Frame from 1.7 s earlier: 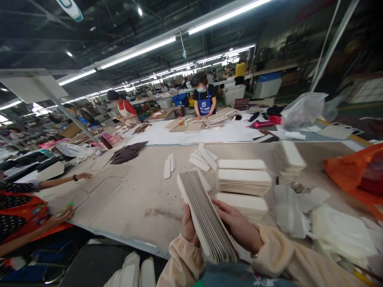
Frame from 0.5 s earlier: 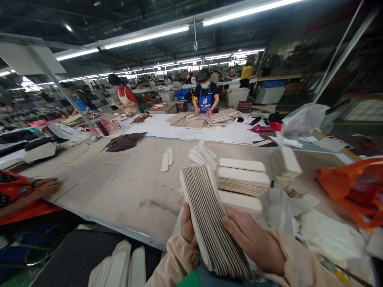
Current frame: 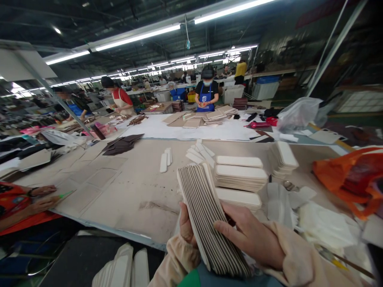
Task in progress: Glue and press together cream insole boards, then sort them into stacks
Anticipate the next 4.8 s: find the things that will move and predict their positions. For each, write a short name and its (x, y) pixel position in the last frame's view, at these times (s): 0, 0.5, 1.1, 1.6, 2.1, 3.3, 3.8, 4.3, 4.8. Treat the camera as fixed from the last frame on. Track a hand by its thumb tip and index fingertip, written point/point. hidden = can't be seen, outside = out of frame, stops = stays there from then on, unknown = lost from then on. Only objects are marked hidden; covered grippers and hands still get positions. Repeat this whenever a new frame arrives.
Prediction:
stack of cream insole boards: (208, 218) (206, 218) (208, 216) (207, 215) (207, 213) stops
left hand: (182, 202)/(204, 196) (181, 203)/(201, 196) (182, 202)/(199, 197) (182, 202)/(203, 199) (182, 202)/(202, 197) (181, 205)/(205, 197) (182, 204)/(204, 199) (182, 204)/(205, 199) (198, 202)/(205, 196)
right hand: (216, 224)/(207, 211) (215, 224)/(205, 206) (223, 213)/(213, 191) (215, 225)/(212, 206) (213, 225)/(211, 205) (221, 221)/(208, 219) (212, 234)/(211, 220) (214, 232)/(212, 219) (212, 225)/(217, 193)

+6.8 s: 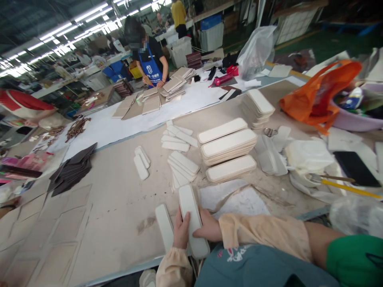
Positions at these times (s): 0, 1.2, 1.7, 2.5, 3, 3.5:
left hand: (187, 211)/(183, 204) (187, 213)/(184, 206) (191, 214)/(186, 204) (225, 176)/(228, 181) (225, 173)/(229, 176) (225, 175)/(228, 175)

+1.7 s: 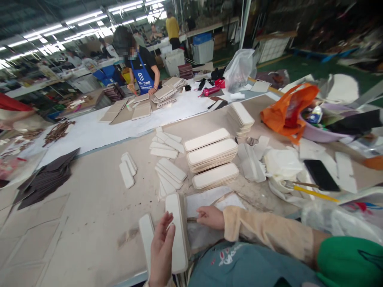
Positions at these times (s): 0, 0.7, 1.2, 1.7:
left hand: (173, 225)/(169, 214) (210, 183)/(213, 189) (211, 181)/(215, 183) (210, 183)/(214, 182)
right hand: (199, 222)/(198, 218) (229, 167)/(228, 168) (229, 173)/(226, 174) (231, 178)/(226, 172)

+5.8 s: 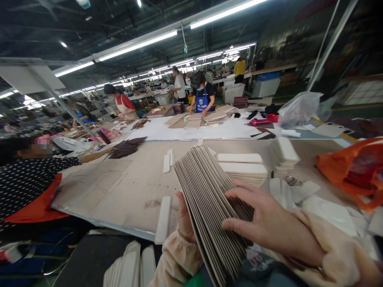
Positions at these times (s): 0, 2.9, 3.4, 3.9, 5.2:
stack of long cream insole boards: (212, 209) (210, 207) (214, 206) (217, 205) (232, 207)
right hand: (224, 222)/(225, 198) (220, 222)/(223, 206) (226, 217)/(224, 204) (232, 207)/(220, 176) (235, 197)/(226, 192)

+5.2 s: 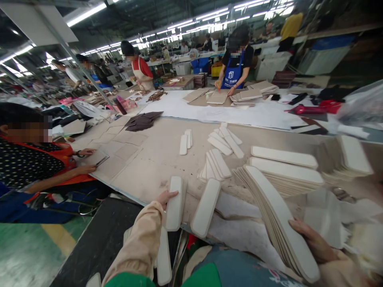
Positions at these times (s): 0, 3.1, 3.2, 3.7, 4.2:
stack of long cream insole boards: (278, 223) (206, 206) stops
right hand: (288, 214)/(269, 200) (212, 178)/(217, 172) (213, 177)/(217, 174) (216, 176)/(222, 171) unknown

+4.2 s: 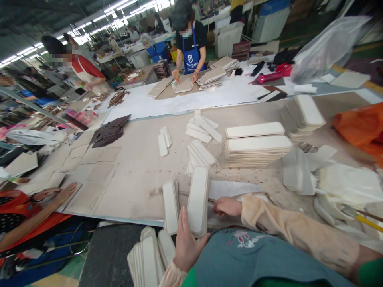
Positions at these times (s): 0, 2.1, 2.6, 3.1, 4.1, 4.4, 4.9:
stack of long cream insole boards: (198, 200) (205, 184) stops
stack of long cream insole boards: (259, 145) (253, 143) (251, 143) (248, 147) (255, 148) stops
left hand: (205, 231)/(184, 209) (253, 149)/(254, 155) unknown

